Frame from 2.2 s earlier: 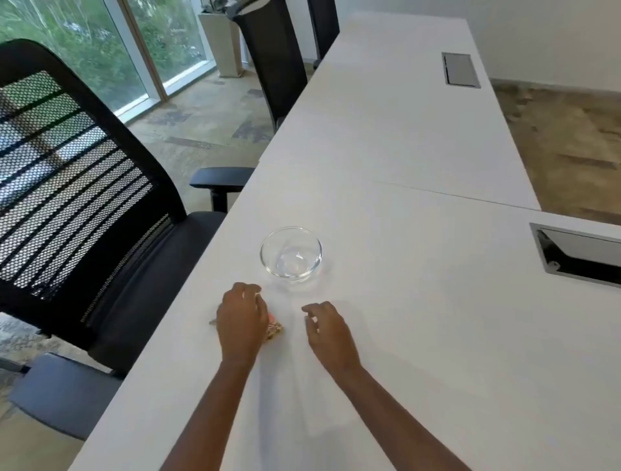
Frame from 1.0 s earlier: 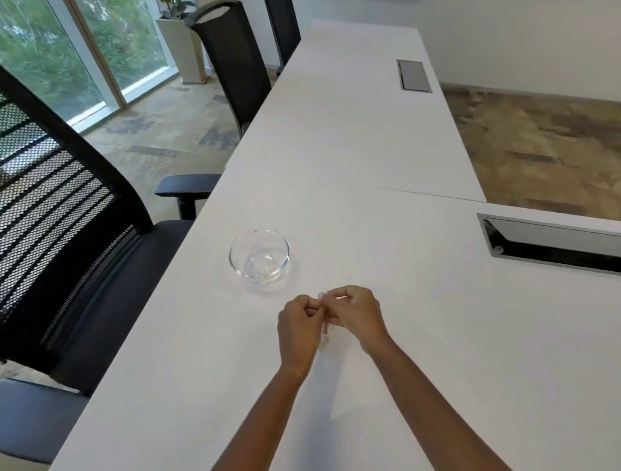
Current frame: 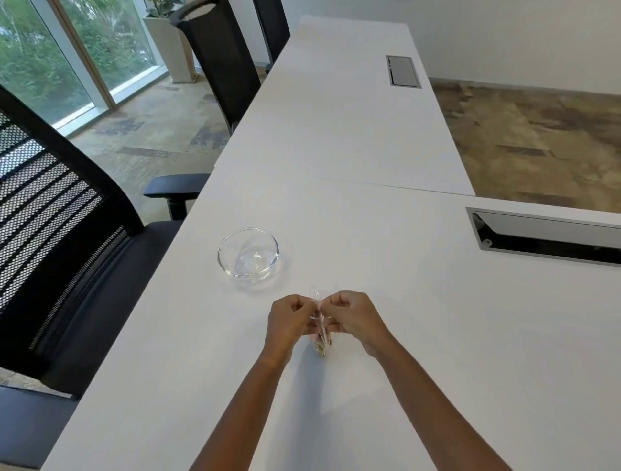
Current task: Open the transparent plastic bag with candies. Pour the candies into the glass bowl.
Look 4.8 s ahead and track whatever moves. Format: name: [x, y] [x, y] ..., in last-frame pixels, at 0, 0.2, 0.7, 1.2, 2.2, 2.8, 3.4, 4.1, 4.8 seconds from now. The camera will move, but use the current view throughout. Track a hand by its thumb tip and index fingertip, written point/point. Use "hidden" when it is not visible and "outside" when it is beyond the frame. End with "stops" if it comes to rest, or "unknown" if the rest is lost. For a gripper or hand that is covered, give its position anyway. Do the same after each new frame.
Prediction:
transparent plastic bag: [321, 324] [324, 328] [329, 304] [330, 297] [336, 284] [307, 260] [256, 240] [252, 236] [251, 229]
bunch of wrapped candies: [321, 342] [323, 341] [328, 314] [323, 300] [336, 286] [313, 261] [258, 246] [250, 261] [250, 261]
left hand: [313, 307]/[321, 311] [314, 304]/[322, 311] [328, 294]/[325, 305] [312, 286]/[314, 293] [314, 259]/[316, 267] [269, 248]/[276, 251] [229, 268]/[219, 254] [228, 270]/[217, 254] [231, 274]/[219, 257]
right hand: [317, 305]/[318, 309] [324, 300]/[321, 302] [339, 287]/[335, 290] [360, 293]/[357, 295] [362, 272]/[345, 271] [340, 245]/[328, 239] [264, 210]/[251, 208] [240, 219]/[233, 214] [251, 198]/[244, 189]

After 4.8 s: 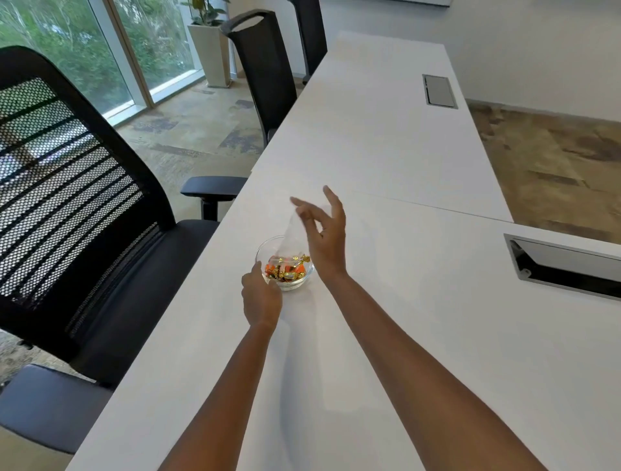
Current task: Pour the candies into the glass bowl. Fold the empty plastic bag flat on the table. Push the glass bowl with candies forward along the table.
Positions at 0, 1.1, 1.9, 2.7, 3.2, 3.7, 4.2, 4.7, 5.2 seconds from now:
transparent plastic bag: [297, 238] [332, 286] [276, 330] [278, 345] stops
bunch of wrapped candies: [286, 271] [286, 271] [286, 271] [286, 271] [286, 271] [286, 269] [314, 258] [407, 251] [439, 279]
glass bowl: [285, 263] [285, 263] [285, 263] [285, 263] [285, 263] [286, 263] [315, 250] [410, 243] [445, 273]
left hand: [268, 280]/[256, 262] [295, 291]/[310, 292] [245, 310]/[252, 329] [271, 336]/[263, 305] [250, 278]/[234, 264] [257, 259]/[268, 263] [285, 244]/[289, 244] [379, 233]/[382, 235] [417, 262]/[423, 266]
right hand: [302, 208]/[294, 199] [345, 288]/[336, 297] [287, 347]/[295, 332] [267, 378]/[282, 345] [306, 283]/[320, 268] [310, 260]/[304, 260] [337, 261]/[332, 249] [439, 253]/[430, 243] [472, 283]/[460, 273]

